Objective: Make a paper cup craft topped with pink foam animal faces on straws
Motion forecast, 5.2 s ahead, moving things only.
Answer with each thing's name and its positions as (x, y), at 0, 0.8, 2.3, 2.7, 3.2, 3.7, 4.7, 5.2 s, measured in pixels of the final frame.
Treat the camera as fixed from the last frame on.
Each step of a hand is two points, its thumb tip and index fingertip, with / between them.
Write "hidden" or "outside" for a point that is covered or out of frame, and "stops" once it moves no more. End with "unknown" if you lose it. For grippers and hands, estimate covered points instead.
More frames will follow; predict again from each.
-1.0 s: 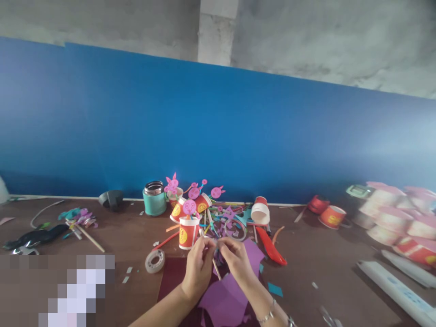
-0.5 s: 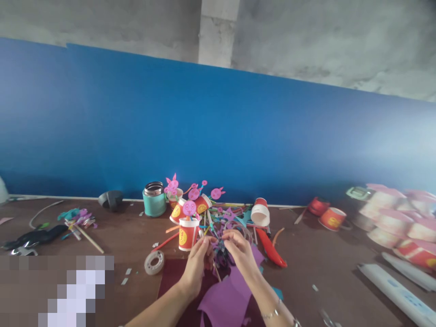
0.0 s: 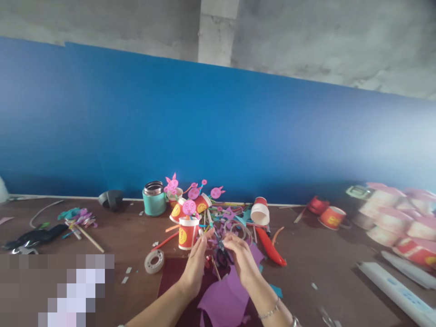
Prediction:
red paper cup with pink foam face and orange and blue straws: (189, 233) (189, 233) (189, 233) (189, 233) (189, 233) (189, 233) (187, 231) (198, 239)
red paper cup with pink foam rabbit face and green inside: (179, 210) (179, 210) (179, 210) (179, 210) (179, 210) (179, 210) (179, 210) (187, 219)
small pink foam ear: (219, 238) (217, 244) (213, 244) (215, 243) (216, 243) (221, 244) (224, 238) (231, 210)
left hand: (206, 238)/(213, 233) (210, 240)/(218, 233) (212, 241)/(210, 245) (215, 244)/(214, 247) (214, 245)/(215, 250) (209, 241)/(209, 247) (193, 236)/(177, 227) unknown
right hand: (224, 242)/(225, 248) (209, 254)/(213, 262) (218, 243)/(218, 248) (216, 244)/(215, 254) (216, 246)/(217, 255) (224, 246)/(224, 253) (225, 235)/(226, 240) (234, 208)/(234, 209)

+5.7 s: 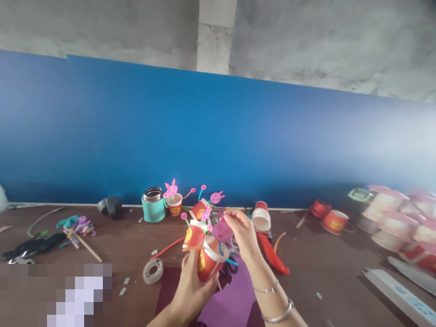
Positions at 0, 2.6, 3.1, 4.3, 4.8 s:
red paper cup with pink foam face and orange and blue straws: (211, 257) hidden (194, 235) stops
red paper cup with pink foam rabbit face and green inside: (194, 236) (183, 215) stops
small pink foam ear: (222, 216) hidden (192, 204) stops
thin white double-sided tape roll: (238, 239) (238, 239) (237, 237) (223, 237) (219, 239)
right hand: (224, 215)/(224, 215) (223, 201)/(219, 198) (234, 246)/(231, 242) (224, 251)/(219, 249) (223, 252)/(218, 253)

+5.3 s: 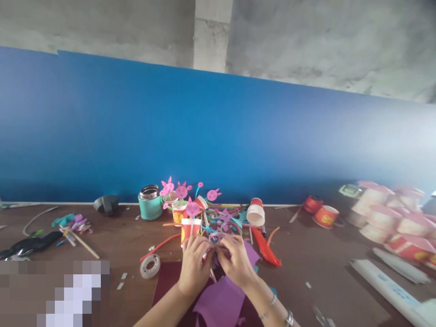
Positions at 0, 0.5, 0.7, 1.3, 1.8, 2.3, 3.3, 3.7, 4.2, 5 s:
thin white double-sided tape roll: (215, 239) (219, 236) (221, 235) (228, 234) (235, 233) stops
left hand: (212, 248)/(215, 251) (210, 248)/(214, 251) (205, 244)/(208, 247) (205, 245)/(212, 247) (195, 241)/(192, 229) (191, 235)/(180, 231) (198, 263)/(198, 255) (198, 260)/(200, 260) (200, 251)/(199, 256) (200, 252)/(198, 255)
right hand: (220, 249)/(219, 255) (215, 247)/(220, 256) (223, 241)/(223, 248) (218, 245)/(216, 243) (218, 252)/(215, 254) (225, 234)/(227, 240) (213, 251)/(215, 255) (212, 253)/(214, 257) (207, 260)/(210, 263) (206, 254)/(208, 255)

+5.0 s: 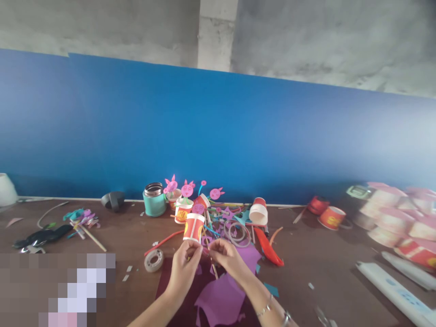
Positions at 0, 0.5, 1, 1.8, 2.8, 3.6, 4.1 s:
red paper cup with pink foam face and orange and blue straws: (193, 227) (193, 227) (193, 227) (193, 227) (193, 227) (203, 234) (209, 239)
small pink foam ear: hidden hidden hidden hidden hidden (213, 200) (223, 203)
small pink foam ear: (205, 249) (206, 247) (208, 247) (207, 249) (206, 249) (231, 211) (229, 208)
left hand: (202, 248)/(200, 252) (204, 248)/(204, 247) (200, 245)/(201, 253) (206, 247)/(203, 260) (206, 251)/(204, 259) (201, 246)/(192, 230) (206, 252)/(199, 234)
right hand: (208, 251)/(210, 252) (208, 251)/(211, 260) (210, 247)/(210, 254) (207, 251)/(209, 260) (213, 255)/(206, 253) (233, 212)/(231, 213) (230, 208)/(229, 209)

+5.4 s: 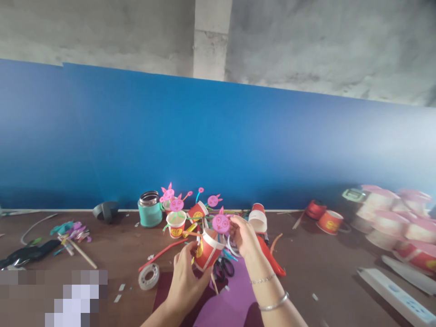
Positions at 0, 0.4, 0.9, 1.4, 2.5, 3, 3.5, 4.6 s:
red paper cup with pink foam face and orange and blue straws: (208, 250) (208, 250) (208, 249) (207, 250) (211, 252) (190, 234) (194, 236) (195, 237)
small pink foam ear: (222, 211) (220, 211) (216, 211) (219, 211) (215, 213) (186, 202) (187, 205) (190, 203)
small pink foam ear: (228, 218) (228, 217) (228, 216) (229, 215) (223, 218) (195, 201) (197, 204) (200, 202)
left hand: (206, 265)/(197, 245) (206, 265)/(197, 244) (205, 266)/(198, 244) (205, 266)/(198, 245) (209, 267)/(203, 247) (194, 245)/(185, 234) (195, 249)/(188, 237) (173, 221)/(172, 220)
right hand: (230, 217)/(228, 217) (229, 218)/(229, 218) (227, 216)/(227, 218) (224, 218)/(228, 213) (222, 218)/(224, 211) (216, 224)/(214, 223) (194, 244)/(195, 234) (195, 243)/(196, 234)

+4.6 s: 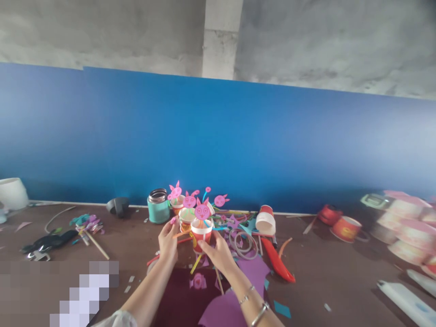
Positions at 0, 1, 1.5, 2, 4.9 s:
red paper cup with pink foam face and orange and blue straws: (202, 236) (199, 238) (197, 267) stops
red paper cup with pink foam rabbit face and green inside: (187, 219) (186, 220) (195, 223) (205, 226) (190, 222)
small pink foam ear: (198, 202) (196, 203) (166, 247) stops
small pink foam ear: (206, 202) (204, 204) (174, 244) stops
right hand: (201, 241)/(202, 233) (199, 244)/(199, 233) (202, 247)/(199, 252) (218, 224)/(216, 225) (210, 229)/(216, 218)

